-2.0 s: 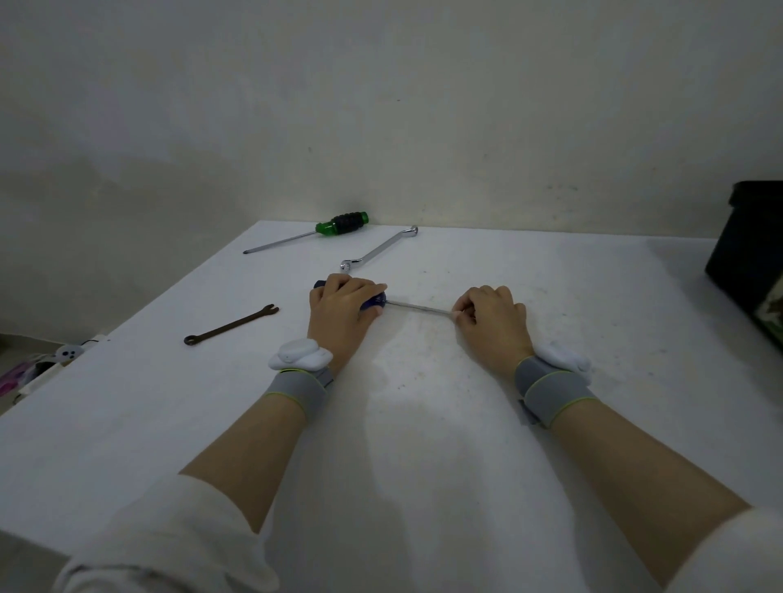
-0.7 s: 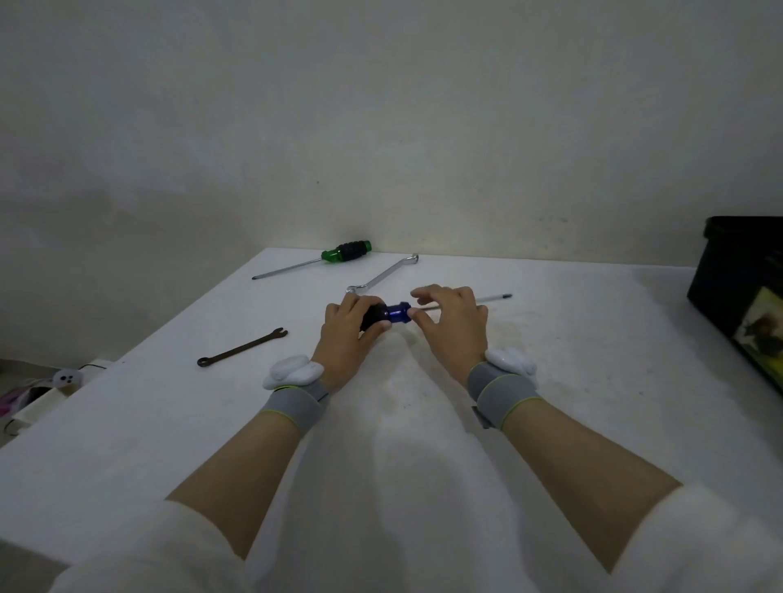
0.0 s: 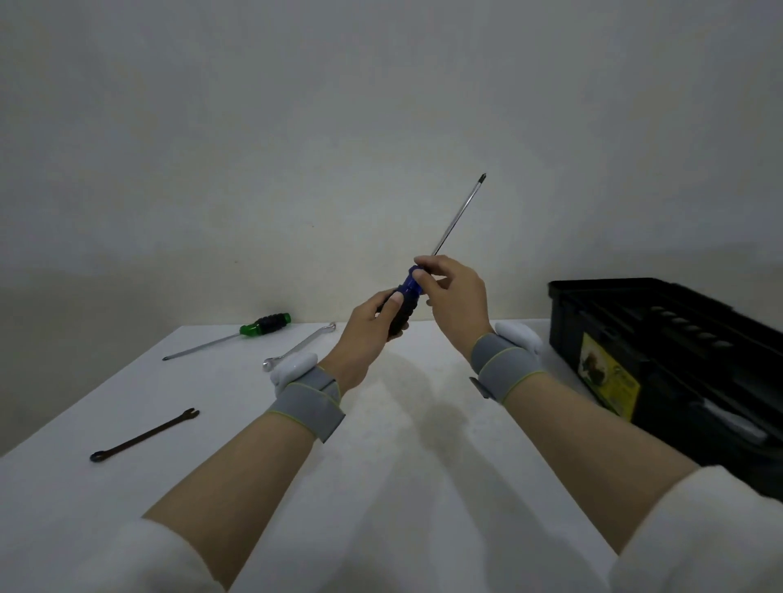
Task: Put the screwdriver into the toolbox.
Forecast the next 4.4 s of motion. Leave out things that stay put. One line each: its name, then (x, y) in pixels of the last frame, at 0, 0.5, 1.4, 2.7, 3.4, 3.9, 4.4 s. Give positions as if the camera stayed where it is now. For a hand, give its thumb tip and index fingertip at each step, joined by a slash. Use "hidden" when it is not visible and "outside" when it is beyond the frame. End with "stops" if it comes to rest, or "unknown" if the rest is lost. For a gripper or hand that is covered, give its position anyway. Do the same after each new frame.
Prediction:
blue-handled screwdriver: (423, 269) (557, 253) (765, 292) (743, 366) (733, 366) (733, 366) hidden
left hand: (396, 293)/(408, 289) (543, 286)/(552, 287) (724, 286)/(732, 308) (695, 281)/(701, 300) (642, 263)/(650, 274) (445, 263)/(457, 272) (286, 337)/(299, 340)
right hand: (420, 272)/(414, 260) (561, 251)/(550, 247) (770, 287)/(749, 284) (741, 355)/(734, 357) (701, 292)/(698, 294) (494, 275)/(495, 279) (331, 348)/(335, 349)

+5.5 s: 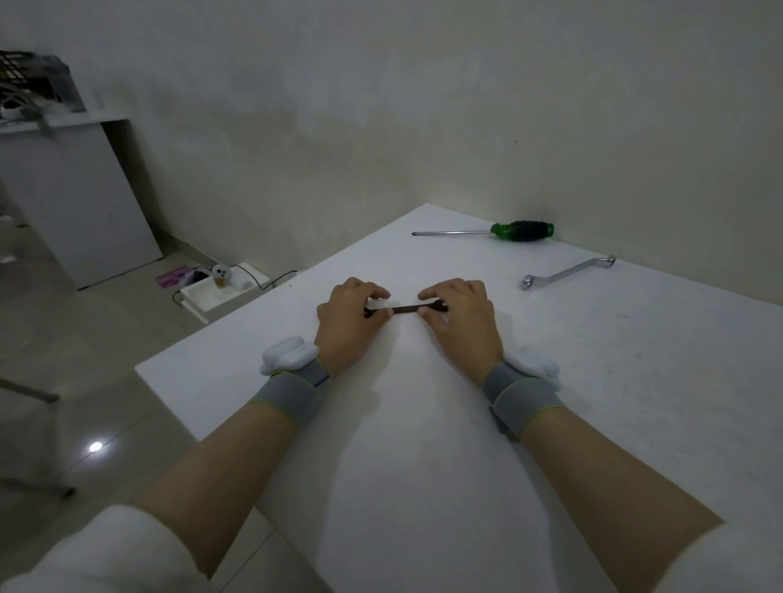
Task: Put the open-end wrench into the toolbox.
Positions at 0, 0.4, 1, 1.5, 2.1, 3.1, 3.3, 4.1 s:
dark brown open-end wrench: (405, 309) (404, 308) (410, 310) (459, 307) (676, 242) outside outside outside
left hand: (388, 303)/(389, 294) (386, 301)/(390, 304) (393, 304)/(398, 302) (441, 300)/(445, 299) (663, 227)/(671, 228) outside outside outside
right hand: (422, 305)/(420, 296) (419, 301)/(416, 295) (431, 311)/(431, 312) (484, 308)/(484, 310) (732, 245)/(726, 247) unknown

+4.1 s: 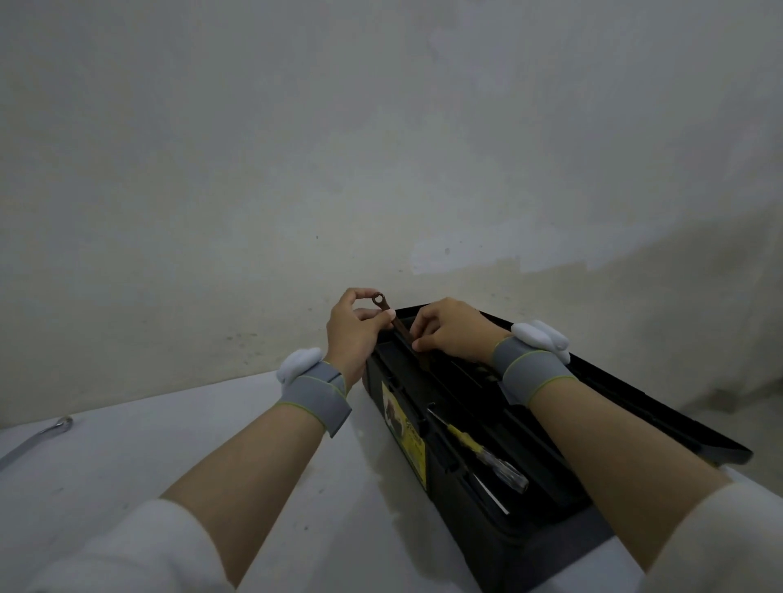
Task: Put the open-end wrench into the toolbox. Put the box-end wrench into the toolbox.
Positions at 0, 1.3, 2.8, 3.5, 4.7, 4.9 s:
dark brown open-end wrench: (401, 330) (404, 361) hidden hidden hidden hidden
silver box-end wrench: (17, 451) (17, 451) (17, 451) (17, 451) outside (7, 489)
left hand: (393, 313)/(379, 297) (403, 331)/(390, 351) (148, 391)/(171, 386) outside outside outside
right hand: (411, 347)/(411, 342) (412, 377)/(405, 362) (201, 408)/(210, 401) outside/(9, 480) outside outside

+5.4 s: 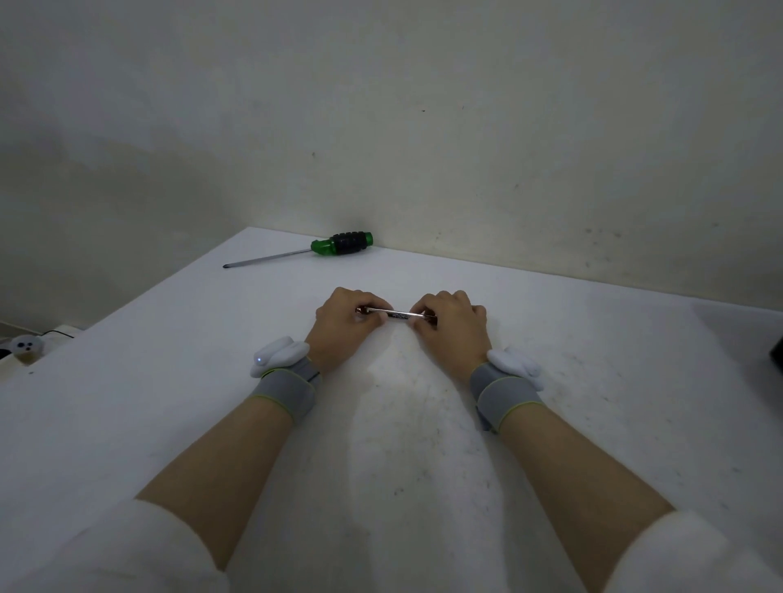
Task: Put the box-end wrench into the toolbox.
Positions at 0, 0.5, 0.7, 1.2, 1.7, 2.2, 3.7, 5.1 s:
silver box-end wrench: (399, 314) (420, 307) (444, 300) (655, 249) outside outside outside outside
left hand: (382, 313)/(391, 311) (404, 290)/(379, 273) (428, 277)/(411, 266) (609, 194)/(578, 172) outside outside outside outside
right hand: (414, 313)/(411, 316) (439, 310)/(435, 317) (462, 303)/(457, 310) (625, 253)/(634, 253) outside outside outside outside

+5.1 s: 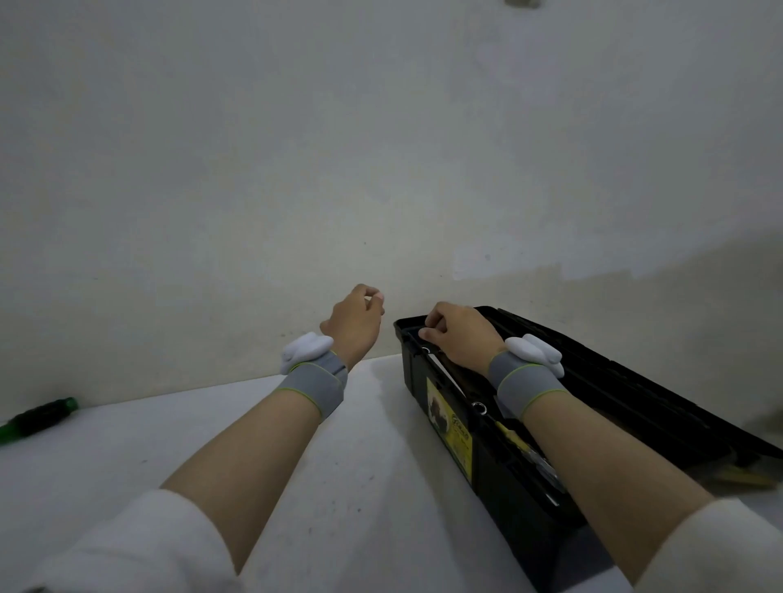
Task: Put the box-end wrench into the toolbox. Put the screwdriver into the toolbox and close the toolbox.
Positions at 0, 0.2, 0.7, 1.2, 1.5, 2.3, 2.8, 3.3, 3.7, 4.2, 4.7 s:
green and black screwdriver: (9, 433) (9, 433) (9, 433) (9, 433) (9, 433) outside outside (8, 454) (22, 426) (90, 364) (199, 329)
left hand: (374, 291)/(377, 295) (342, 305)/(349, 309) (248, 379)/(257, 379) (89, 396)/(101, 389) outside/(2, 420) outside outside/(5, 424) outside (3, 427)/(11, 403) (79, 370)/(87, 344) (193, 334)/(201, 307)
right hand: (418, 327)/(427, 325) (390, 328)/(400, 326) (307, 388)/(316, 380) (172, 395)/(183, 385) (82, 422)/(94, 409) (35, 435)/(37, 414) (35, 429)/(35, 405) (52, 440)/(48, 413) (70, 412)/(73, 381) (141, 365)/(146, 331) (245, 335)/(247, 309)

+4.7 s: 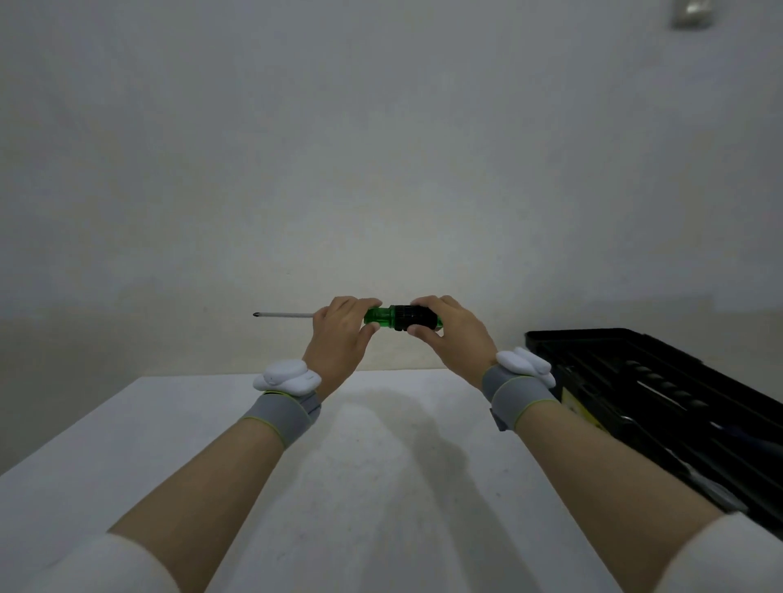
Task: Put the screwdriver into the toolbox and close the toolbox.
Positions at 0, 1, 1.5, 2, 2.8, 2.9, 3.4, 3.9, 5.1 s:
green and black screwdriver: (366, 317) (455, 320) (451, 319) (463, 322) (560, 307) (575, 307) (650, 324) (653, 340) (673, 384)
left hand: (373, 319)/(377, 299) (468, 316)/(463, 323) (458, 299)/(452, 307) (467, 299)/(461, 310) (553, 291)/(544, 303) (573, 291)/(553, 302) (641, 308)/(616, 309) (652, 323)/(609, 313) (630, 324)/(620, 349)
right hand: (410, 324)/(410, 304) (507, 289)/(510, 271) (494, 325)/(494, 323) (471, 356)/(469, 358) (580, 333)/(585, 341) (602, 334)/(606, 343) (677, 351)/(672, 357) (673, 367)/(674, 370) (672, 367)/(661, 360)

